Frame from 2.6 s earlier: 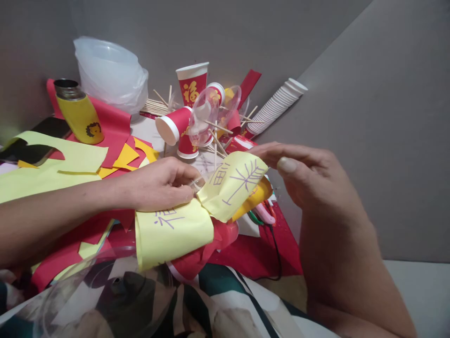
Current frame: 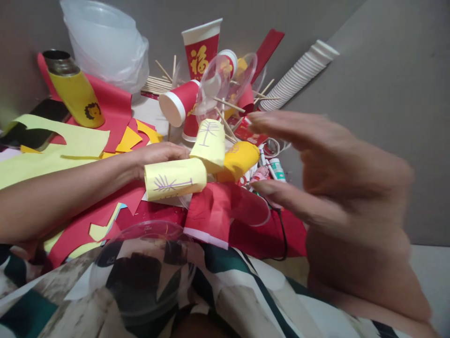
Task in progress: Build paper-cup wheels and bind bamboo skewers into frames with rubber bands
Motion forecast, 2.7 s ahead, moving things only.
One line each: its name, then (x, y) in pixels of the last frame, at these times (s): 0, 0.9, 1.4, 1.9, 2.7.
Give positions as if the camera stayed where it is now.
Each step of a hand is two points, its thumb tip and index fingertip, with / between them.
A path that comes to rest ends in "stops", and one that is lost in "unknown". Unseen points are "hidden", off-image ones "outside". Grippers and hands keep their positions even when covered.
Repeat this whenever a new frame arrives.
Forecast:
wheel of yellow and red paper-wrapped cups: (211, 180) (199, 178) (196, 178) (194, 179) (186, 190)
pink hot glue gun: (262, 176) (264, 184) (280, 188) (356, 199) (289, 186)
left hand: (189, 165)/(193, 165) (181, 166)/(190, 161) (185, 173)/(186, 169) (183, 175)/(189, 166) (177, 178)/(181, 175)
right hand: (248, 186)/(260, 120) (264, 191)/(266, 181) (279, 194)/(282, 184) (320, 197)/(315, 193) (257, 199)/(247, 185)

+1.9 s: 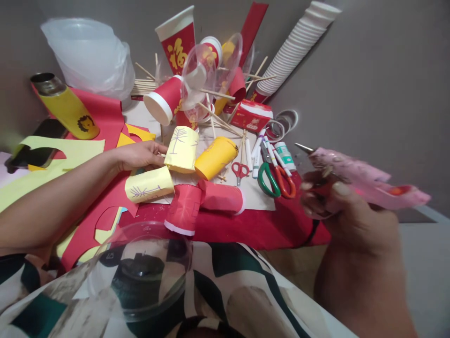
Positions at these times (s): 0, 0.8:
wheel of yellow and red paper-wrapped cups: (188, 177) (182, 188)
pink hot glue gun: (362, 178) (277, 176)
left hand: (176, 174)/(184, 165) (171, 178)/(176, 175)
right hand: (320, 181)/(316, 177) (246, 191)/(234, 179)

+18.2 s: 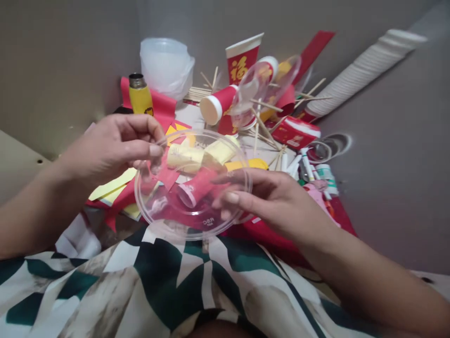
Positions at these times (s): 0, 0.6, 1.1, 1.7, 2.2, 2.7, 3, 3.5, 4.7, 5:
clear round plastic lid: (193, 184) (242, 153) (239, 154) (225, 155) (223, 154) (222, 155) (222, 157) (223, 154) (221, 161) (220, 159)
left hand: (165, 154)/(162, 149) (218, 141)/(219, 142) (189, 147)/(215, 141) (192, 133)/(209, 128) (193, 132)/(210, 128) (195, 137)/(212, 136) (206, 147)/(219, 145) (212, 148)/(223, 145) (220, 168)/(230, 150) (208, 132)/(215, 113)
right hand: (222, 198)/(209, 184) (271, 158)/(267, 149) (265, 173)/(253, 168) (253, 176)/(241, 169) (249, 176)/(237, 167) (246, 177)/(235, 168) (243, 179)/(233, 169) (283, 168)/(273, 152) (232, 189)/(232, 164) (240, 185)/(236, 157)

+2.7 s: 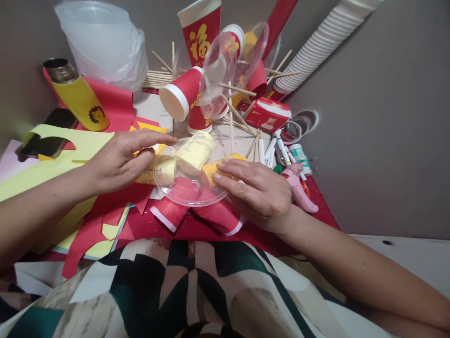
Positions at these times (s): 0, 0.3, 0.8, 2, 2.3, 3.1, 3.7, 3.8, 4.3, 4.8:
wheel of yellow and red paper-wrapped cups: (190, 176) (190, 176) (190, 176) (190, 176) (190, 176) (190, 176) (190, 176) (190, 176) (190, 176) (176, 180)
clear round plastic lid: (194, 170) (194, 170) (195, 169) (195, 171) (193, 173) (192, 176) (189, 180) (189, 180) (191, 181) (189, 203)
left hand: (156, 152)/(178, 145) (173, 162)/(189, 155) (180, 164)/(194, 154) (195, 183)/(204, 155) (169, 146)/(176, 116) (122, 169)/(116, 171) (145, 244)/(155, 243) (153, 251)/(163, 248) (184, 248)/(185, 221) (177, 223)/(172, 217)
right hand: (226, 189)/(211, 183) (223, 191)/(210, 184) (266, 178)/(253, 164) (212, 204)/(208, 170) (220, 203)/(211, 167) (202, 223)/(189, 186) (202, 209)/(193, 193) (201, 209)/(193, 194) (193, 205)/(188, 194) (190, 231)/(178, 213)

